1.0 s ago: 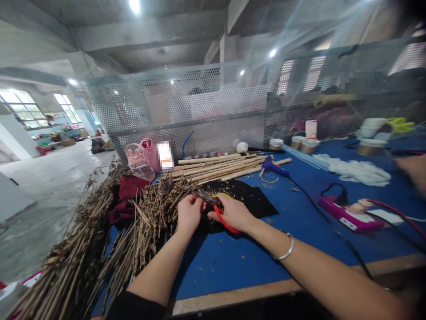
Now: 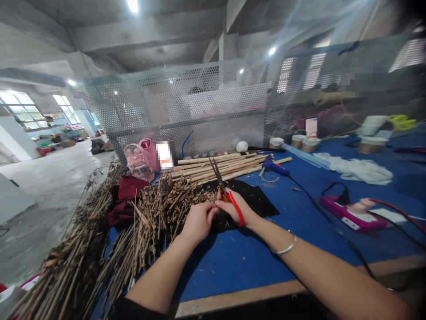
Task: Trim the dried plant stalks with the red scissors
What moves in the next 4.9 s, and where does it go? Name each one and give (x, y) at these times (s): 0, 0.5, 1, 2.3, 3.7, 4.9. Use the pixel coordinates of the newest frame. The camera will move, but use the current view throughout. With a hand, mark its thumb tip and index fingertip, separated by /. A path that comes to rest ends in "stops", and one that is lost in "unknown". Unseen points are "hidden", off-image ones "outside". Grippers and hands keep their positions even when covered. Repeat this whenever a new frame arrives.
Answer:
red-handled scissors: (224, 193) (226, 192) (217, 203) (216, 204) (216, 205) (221, 202)
dried plant stalk: (213, 202) (214, 203) (202, 199) (203, 199) (201, 200) hidden
left hand: (217, 209)/(221, 212) (217, 207)/(219, 215) (204, 195)/(207, 197) (202, 196)/(206, 203) (199, 194)/(204, 202) (192, 192)/(191, 197)
right hand: (217, 201)/(220, 201) (216, 199)/(220, 199) (208, 217)/(213, 203) (209, 211)/(218, 205) (209, 215)/(217, 209) (214, 209)/(223, 205)

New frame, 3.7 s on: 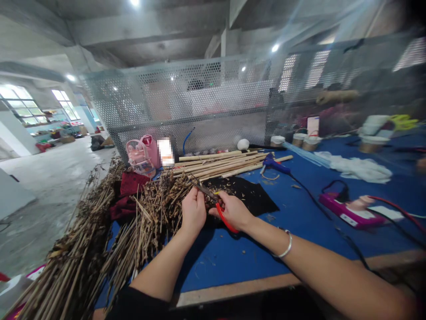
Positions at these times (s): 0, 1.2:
left hand: (201, 190)/(206, 197) (194, 187)/(192, 193)

